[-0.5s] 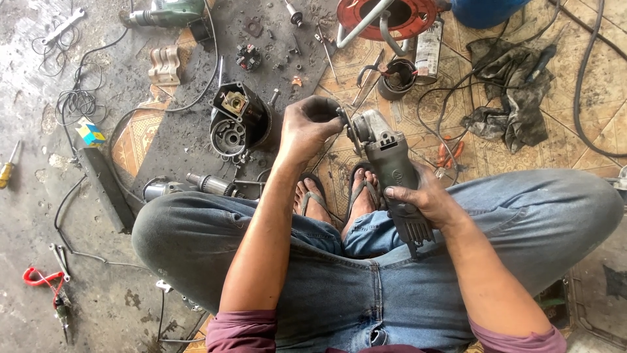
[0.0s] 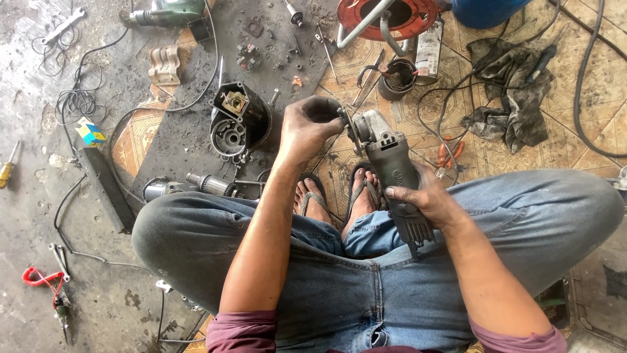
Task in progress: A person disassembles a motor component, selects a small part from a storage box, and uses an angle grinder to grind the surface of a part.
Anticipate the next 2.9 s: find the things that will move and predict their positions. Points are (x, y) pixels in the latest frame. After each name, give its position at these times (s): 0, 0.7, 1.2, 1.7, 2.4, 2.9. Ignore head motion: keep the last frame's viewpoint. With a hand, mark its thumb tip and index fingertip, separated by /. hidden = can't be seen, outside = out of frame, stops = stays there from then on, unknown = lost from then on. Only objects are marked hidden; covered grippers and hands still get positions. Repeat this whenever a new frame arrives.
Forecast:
dark angle grinder: (394, 175) (394, 175) (393, 174) (395, 174) (411, 169) (410, 171)
small metal flange nut: (343, 117) (344, 118) (345, 118) (347, 120) (338, 111) (334, 107)
left hand: (347, 125)/(338, 108) (349, 126)/(339, 109) (349, 127)/(339, 110) (348, 130)/(341, 112) (332, 113)/(326, 100) (332, 115)/(323, 93)
right hand: (382, 194)/(384, 174) (383, 193)/(386, 173) (383, 194)/(386, 175) (384, 193)/(387, 172) (395, 185)/(400, 167) (394, 188)/(399, 169)

